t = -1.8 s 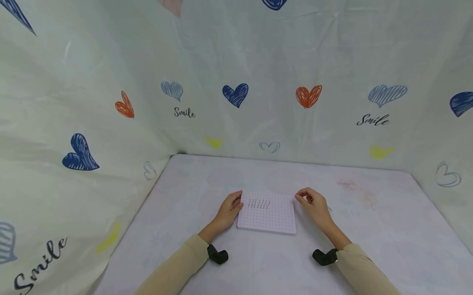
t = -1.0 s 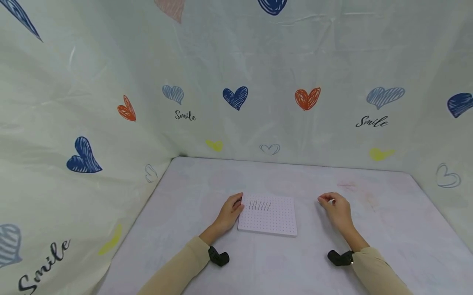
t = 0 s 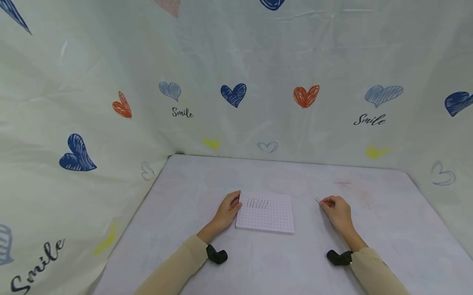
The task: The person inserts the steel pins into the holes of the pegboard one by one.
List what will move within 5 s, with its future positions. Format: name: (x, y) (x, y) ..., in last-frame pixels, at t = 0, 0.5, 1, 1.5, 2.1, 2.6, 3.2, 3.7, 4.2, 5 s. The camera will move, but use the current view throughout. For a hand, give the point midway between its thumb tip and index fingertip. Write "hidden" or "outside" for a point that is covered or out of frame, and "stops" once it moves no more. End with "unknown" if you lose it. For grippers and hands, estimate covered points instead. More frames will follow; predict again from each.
right hand: (322, 205) (323, 206) (323, 206) (321, 207) (320, 207) (321, 208) (321, 208) (321, 210) (321, 208) (315, 198)

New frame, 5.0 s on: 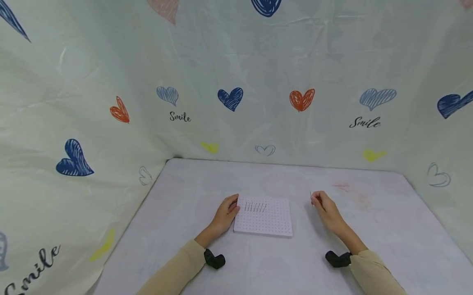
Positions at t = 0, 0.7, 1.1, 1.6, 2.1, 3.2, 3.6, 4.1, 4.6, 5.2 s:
thin steel pin: (311, 197) (289, 205) (279, 205) (271, 207) stops
right hand: (312, 200) (290, 204) (278, 206) (271, 207) (269, 209) (266, 210) (266, 212) (276, 207) (292, 202) (307, 202)

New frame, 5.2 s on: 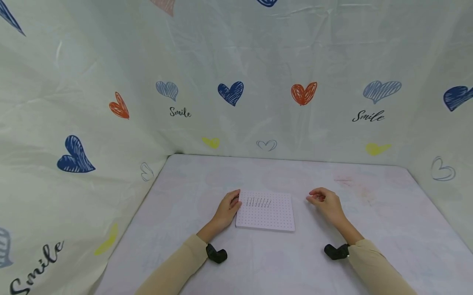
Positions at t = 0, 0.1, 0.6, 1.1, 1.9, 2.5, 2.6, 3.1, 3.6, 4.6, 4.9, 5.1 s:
right hand: (309, 198) (311, 197) (319, 200) (320, 200) (320, 201) (320, 202) (320, 202) (321, 203) (320, 202) (318, 194) (317, 193) (314, 192)

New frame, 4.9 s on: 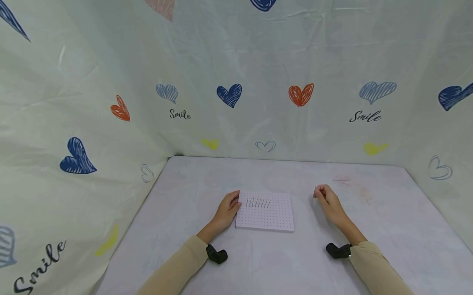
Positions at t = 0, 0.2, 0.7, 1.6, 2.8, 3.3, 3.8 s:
thin steel pin: (314, 194) (312, 194) (303, 193) (280, 200) (273, 203) stops
right hand: (315, 192) (313, 192) (304, 191) (280, 198) (272, 204) (273, 204) (287, 197)

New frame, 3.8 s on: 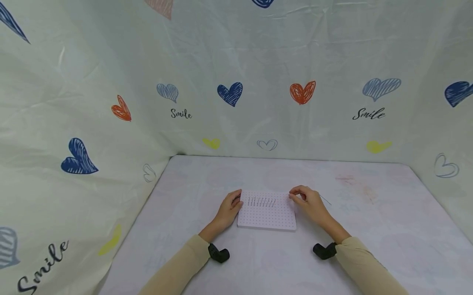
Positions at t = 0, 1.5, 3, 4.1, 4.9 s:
thin steel pin: (325, 199) (322, 195) (321, 196) (317, 189) (298, 194)
right hand: (289, 196) (321, 193) (321, 196) (318, 186) (299, 192)

